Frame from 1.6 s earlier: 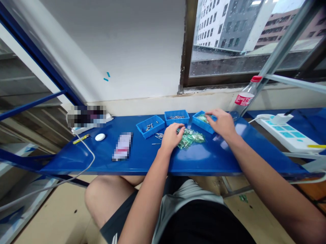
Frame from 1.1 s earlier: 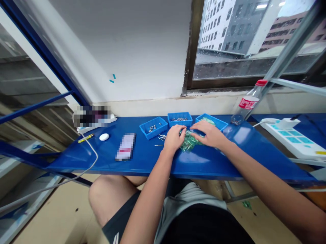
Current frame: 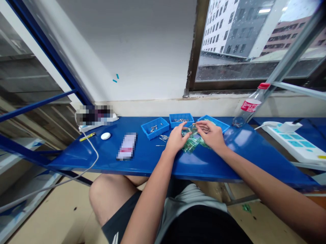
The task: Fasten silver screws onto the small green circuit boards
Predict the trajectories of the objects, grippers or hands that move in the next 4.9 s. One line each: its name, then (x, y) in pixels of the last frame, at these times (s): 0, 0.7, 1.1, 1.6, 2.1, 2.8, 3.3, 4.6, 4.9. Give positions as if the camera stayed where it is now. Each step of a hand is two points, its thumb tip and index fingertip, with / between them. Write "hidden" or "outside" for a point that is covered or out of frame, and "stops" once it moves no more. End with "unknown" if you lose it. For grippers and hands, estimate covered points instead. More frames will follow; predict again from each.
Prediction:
small green circuit board: (193, 129) (193, 132) (191, 129) (194, 130) (190, 129) (208, 123) hidden hidden hidden
small green circuit board: hidden hidden hidden hidden hidden hidden (186, 136) (190, 129) (190, 129)
left hand: (191, 134)/(189, 123) (194, 137)/(195, 130) (189, 130)/(190, 129) (195, 137)/(195, 128) (191, 130)/(191, 129) (187, 133)/(189, 131) (188, 136)/(187, 132) (190, 131)/(189, 124) (189, 131)/(188, 122)
right hand: (197, 128)/(197, 124) (195, 129)/(198, 119) (193, 131)/(193, 127) (194, 128)/(193, 123) (194, 129)/(194, 129) (209, 124)/(208, 123) (200, 127)/(198, 124) (193, 131)/(193, 125) (193, 130)/(194, 126)

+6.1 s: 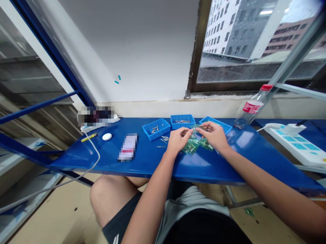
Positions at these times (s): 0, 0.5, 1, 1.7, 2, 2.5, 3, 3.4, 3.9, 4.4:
small green circuit board: (195, 128) (191, 127) (210, 125) hidden hidden hidden hidden hidden hidden hidden
left hand: (193, 131)/(193, 132) (190, 130)/(190, 129) (188, 132)/(187, 124) (187, 131)/(187, 126) (181, 128)/(184, 125) (184, 130)/(186, 126) (192, 134)/(189, 122) (190, 131)/(186, 122) (191, 132)/(190, 125) (190, 131)/(190, 130)
right hand: (197, 130)/(200, 128) (195, 132)/(195, 127) (207, 125)/(204, 120) (213, 124)/(217, 128) (199, 133)/(196, 132) (194, 139)/(191, 140) (198, 128)/(198, 129) (196, 132)/(196, 128) (195, 133)/(195, 127) (201, 125)/(197, 124)

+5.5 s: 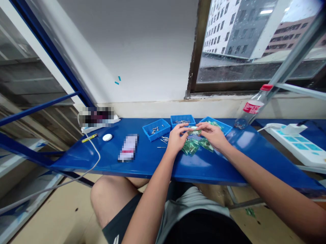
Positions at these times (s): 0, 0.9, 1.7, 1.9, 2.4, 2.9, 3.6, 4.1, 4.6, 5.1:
small green circuit board: (193, 129) (188, 131) (214, 124) hidden hidden hidden hidden hidden hidden hidden
silver screw: hidden hidden hidden hidden hidden hidden (192, 132) (190, 134) (186, 132) (187, 127)
left hand: (187, 133)/(193, 130) (194, 134)/(193, 130) (189, 132)/(188, 126) (189, 132)/(189, 126) (187, 129)/(189, 127) (187, 128)/(188, 128) (191, 137)/(193, 132) (188, 137)/(190, 131) stops
right hand: (198, 132)/(198, 130) (197, 132)/(193, 132) (216, 123)/(214, 120) (211, 127)/(212, 128) (193, 140)/(187, 137) (191, 140)/(187, 140) (193, 133)/(194, 132) (192, 134)/(193, 132) (188, 134)/(189, 133) (189, 130)/(187, 130)

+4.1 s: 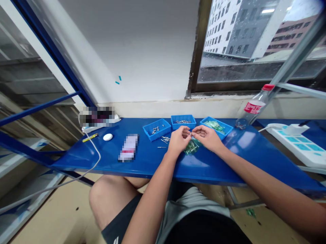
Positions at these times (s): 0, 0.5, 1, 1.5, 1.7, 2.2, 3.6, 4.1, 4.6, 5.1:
silver screw: (191, 134) (187, 132) (188, 127) (188, 131) (188, 131) (190, 121) hidden hidden hidden hidden
left hand: (189, 137)/(191, 131) (186, 135)/(189, 129) (188, 129)/(190, 129) (187, 134)/(190, 132) (186, 134)/(189, 128) (184, 134)/(187, 133) unknown
right hand: (192, 134)/(193, 132) (189, 134)/(190, 133) (189, 130)/(187, 129) (190, 132)/(190, 131) (189, 133)/(190, 130) (191, 121)/(191, 119) (180, 136)/(177, 137) (186, 129)/(184, 127) (186, 130)/(185, 127) (188, 130)/(187, 129)

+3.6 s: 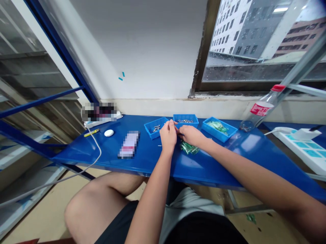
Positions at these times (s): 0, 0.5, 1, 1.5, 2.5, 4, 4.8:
bunch of loose silver screws: (165, 138) (165, 138) (165, 138) (165, 138) hidden (172, 138) (181, 137)
right hand: (181, 135)/(178, 137) (188, 128)/(186, 126) (188, 130)/(187, 126) (190, 130)/(188, 128) (188, 130)/(188, 127) (185, 134)/(182, 131) (187, 133)/(182, 132)

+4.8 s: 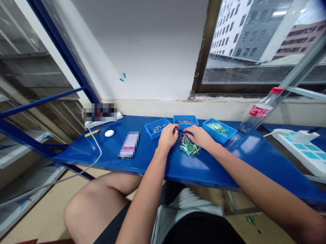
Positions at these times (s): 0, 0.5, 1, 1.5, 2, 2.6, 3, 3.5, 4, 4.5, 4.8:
silver screw: hidden hidden (189, 124) (187, 127) (188, 129) (186, 130) (186, 128) (184, 125) (174, 119) (169, 119) hidden
left hand: (176, 130)/(180, 128) (179, 135)/(184, 133) (187, 126)/(189, 125) (186, 130)/(188, 127) (186, 131)/(188, 128) (184, 133)/(188, 130) (185, 131)/(186, 125) (184, 126)/(181, 124) (173, 119)/(176, 117) (170, 119)/(170, 116) (169, 120)/(167, 115)
right hand: (187, 134)/(182, 133) (188, 134)/(184, 133) (192, 129)/(189, 127) (190, 129)/(188, 127) (190, 132)/(188, 129) (187, 131)/(188, 130) (188, 130)/(189, 127) (189, 127)/(189, 125) (189, 128)/(188, 126) (187, 130)/(187, 128) (187, 133)/(184, 132)

